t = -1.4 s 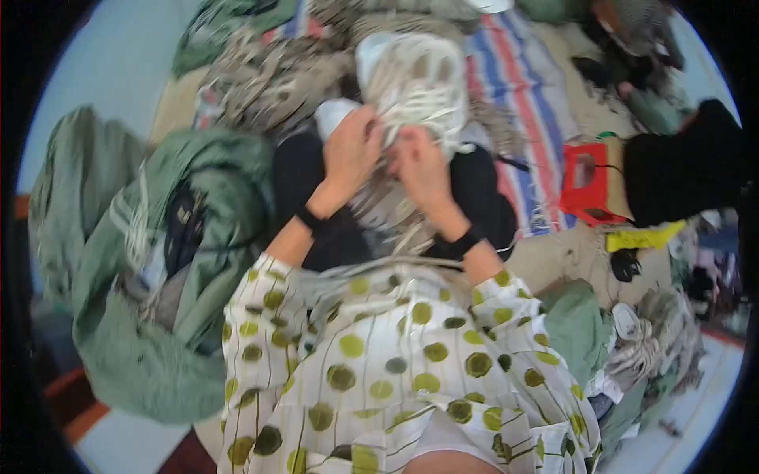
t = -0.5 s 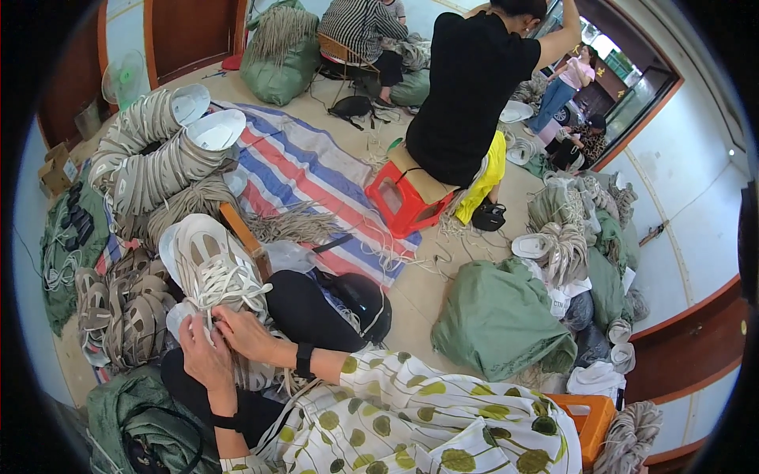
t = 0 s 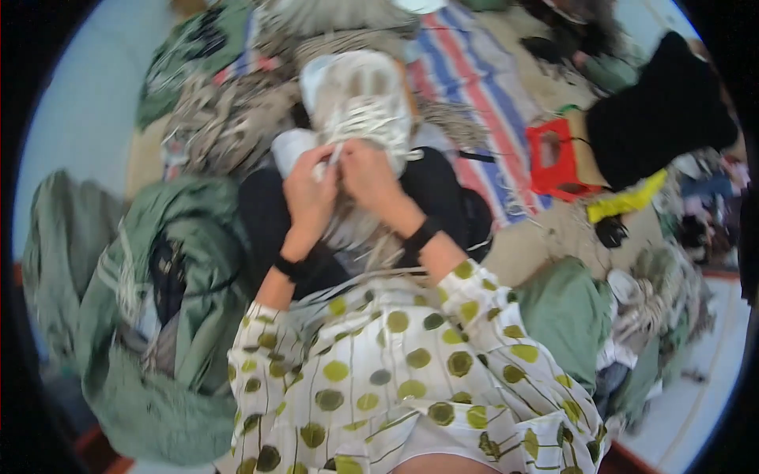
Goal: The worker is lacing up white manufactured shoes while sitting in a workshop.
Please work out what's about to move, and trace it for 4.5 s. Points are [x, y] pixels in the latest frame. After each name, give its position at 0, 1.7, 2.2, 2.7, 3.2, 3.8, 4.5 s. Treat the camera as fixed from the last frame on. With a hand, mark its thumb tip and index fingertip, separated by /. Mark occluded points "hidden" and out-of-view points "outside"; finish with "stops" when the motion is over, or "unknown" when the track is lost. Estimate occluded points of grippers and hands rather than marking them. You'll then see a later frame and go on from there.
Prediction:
beige and white shoe upper: [362, 109] [350, 117] [353, 122] [355, 122] [352, 123] [354, 128] [318, 114]
white flat shoelace: [363, 123] [355, 138] [358, 142] [358, 133] [354, 130] [344, 135] [320, 111]
nested stack of beige shoe uppers: [346, 219] [346, 219] [346, 219] [346, 219] [346, 219] [307, 212] [302, 207]
left hand: [329, 166]/[326, 149] [378, 175]/[381, 171] [332, 225]/[329, 237] [328, 147]/[321, 147] [307, 161]/[299, 149] [341, 223]/[334, 222] [414, 212]/[421, 190]
right hand: [341, 158]/[343, 158] [404, 154]/[407, 151] [401, 159]/[404, 159] [380, 172]/[396, 156] [406, 145]/[412, 131] [387, 106]/[384, 100] [275, 183]/[290, 168]

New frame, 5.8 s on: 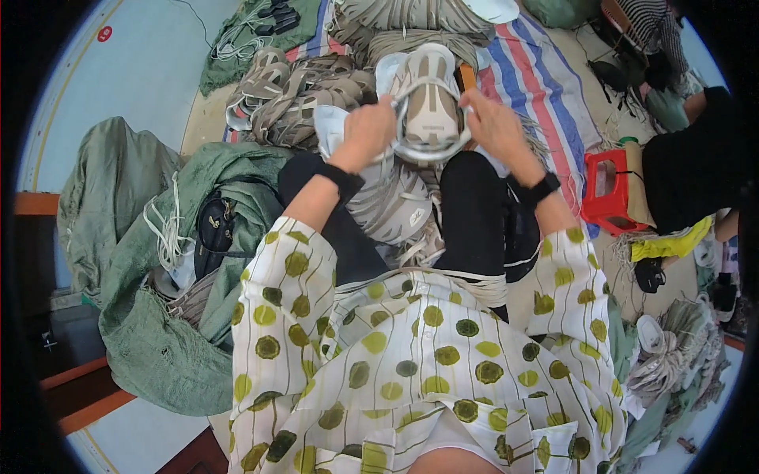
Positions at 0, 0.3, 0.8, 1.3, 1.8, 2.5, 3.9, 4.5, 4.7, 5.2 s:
white flat shoelace: hidden hidden hidden [455, 268] [462, 263] [445, 198] [466, 130] [460, 119] [460, 116] [458, 109]
left hand: [387, 112]/[383, 109] [394, 123]/[388, 107] [385, 129]/[385, 104] [445, 268]/[444, 258] [453, 265]/[452, 262] [318, 179]/[324, 172] [409, 132]/[408, 104] [433, 150]/[440, 112] [433, 151]/[441, 112] [438, 148]/[444, 112]
right hand: [472, 111]/[466, 99] [450, 136]/[437, 118] [443, 146]/[429, 134] [472, 281]/[473, 275] [477, 265]/[482, 264] [552, 218]/[540, 216] [462, 103]/[458, 104] [457, 94]/[460, 96] stops

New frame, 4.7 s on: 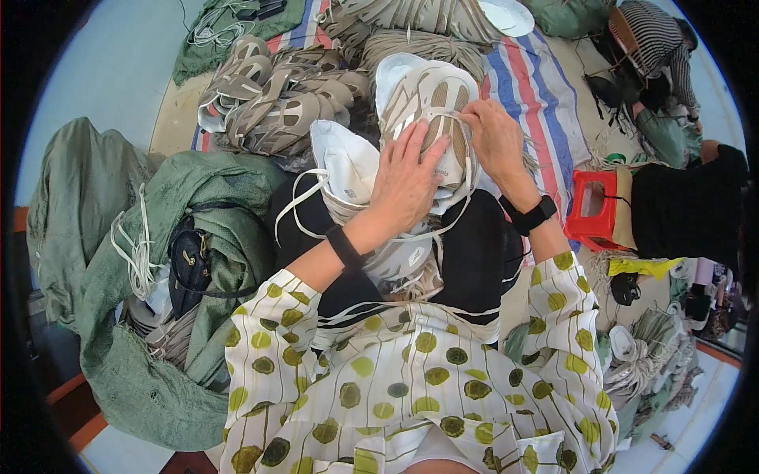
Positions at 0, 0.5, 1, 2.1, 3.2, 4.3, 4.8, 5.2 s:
beige and white shoe upper: [435, 130] [435, 130] [430, 127] [433, 133] [440, 139] [483, 161] stops
white flat shoelace: [465, 142] [463, 133] [459, 122] [451, 121] [409, 189] [522, 169] [533, 188] [390, 102]
left hand: [432, 180]/[447, 139] [439, 177]/[451, 139] [441, 174]/[449, 135] [435, 160]/[436, 129] [429, 108]/[424, 98] [178, 104]/[190, 90] [72, 177]/[62, 170] unknown
right hand: [467, 116]/[468, 117] [462, 116]/[467, 114] [461, 115]/[470, 116] [458, 119]/[457, 112] [410, 247]/[396, 229] [627, 260]/[627, 232] [625, 300]/[629, 294] [625, 315]/[628, 307]

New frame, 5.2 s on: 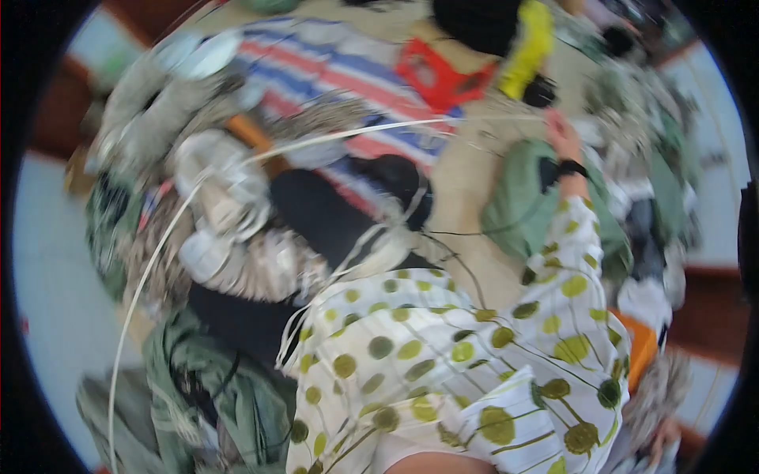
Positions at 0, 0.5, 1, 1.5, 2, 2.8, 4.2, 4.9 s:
beige and white shoe upper: [221, 187] [221, 187] [221, 172] [221, 180] [214, 175] [222, 178] [222, 171] [226, 173]
white flat shoelace: [231, 168] [223, 160] [227, 157] [226, 164] [220, 172] [215, 183] [228, 162] [227, 160]
right hand: [589, 127]/[585, 117] [309, 110]/[308, 114] [249, 137]/[258, 134] [251, 139]/[251, 136] [245, 156]/[251, 149] [234, 168]/[224, 161] [247, 188]/[239, 183] [253, 198]/[234, 169]

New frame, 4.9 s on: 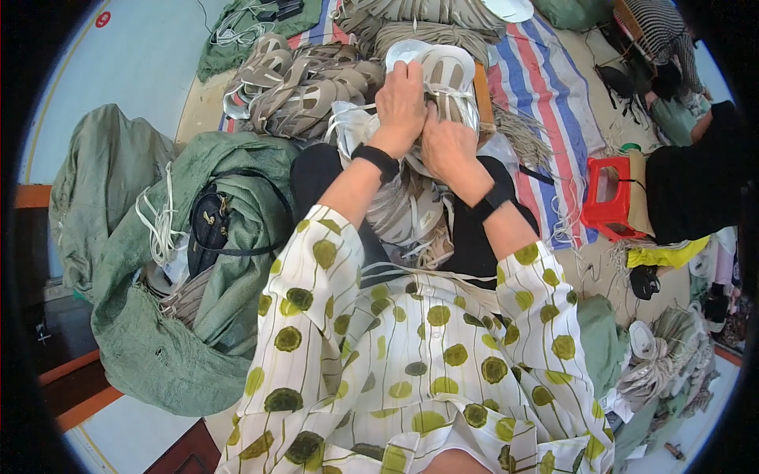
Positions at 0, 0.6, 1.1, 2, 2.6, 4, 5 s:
white flat shoelace: [439, 92] [433, 93] [439, 92] [440, 96] [442, 94] [426, 178] [391, 246]
left hand: [426, 99]/[416, 79] [419, 101]/[427, 88] [454, 125]/[463, 112] [452, 120]/[441, 115] [458, 118]/[450, 122] [414, 279]/[415, 286] [319, 373]/[323, 389]
right hand: [430, 137]/[435, 103] [436, 100]/[441, 109] [472, 134]/[479, 108] [474, 112]/[465, 101] [472, 115]/[465, 103] [457, 176]/[456, 182] [487, 84]/[483, 79]

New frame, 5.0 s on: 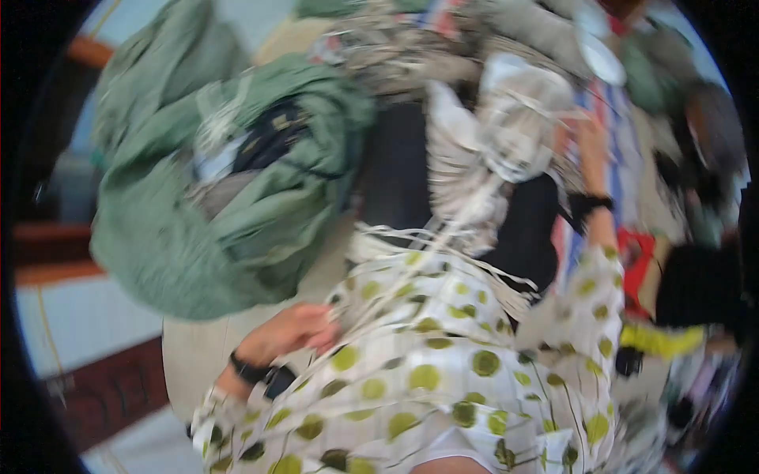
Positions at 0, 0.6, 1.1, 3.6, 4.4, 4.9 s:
beige and white shoe upper: [524, 118] [524, 118] [535, 123] [533, 119] [548, 123] [547, 122]
white flat shoelace: [457, 219] [479, 187] [447, 198] [560, 71] [547, 119] [545, 128]
left hand: [332, 316]/[326, 336] [326, 313]/[330, 321] [255, 253]/[268, 263] unknown
right hand: [578, 125]/[575, 120] [565, 114]/[565, 113] [551, 99]/[553, 100] [562, 119]/[560, 117] [547, 315]/[542, 314] [563, 179]/[558, 180]

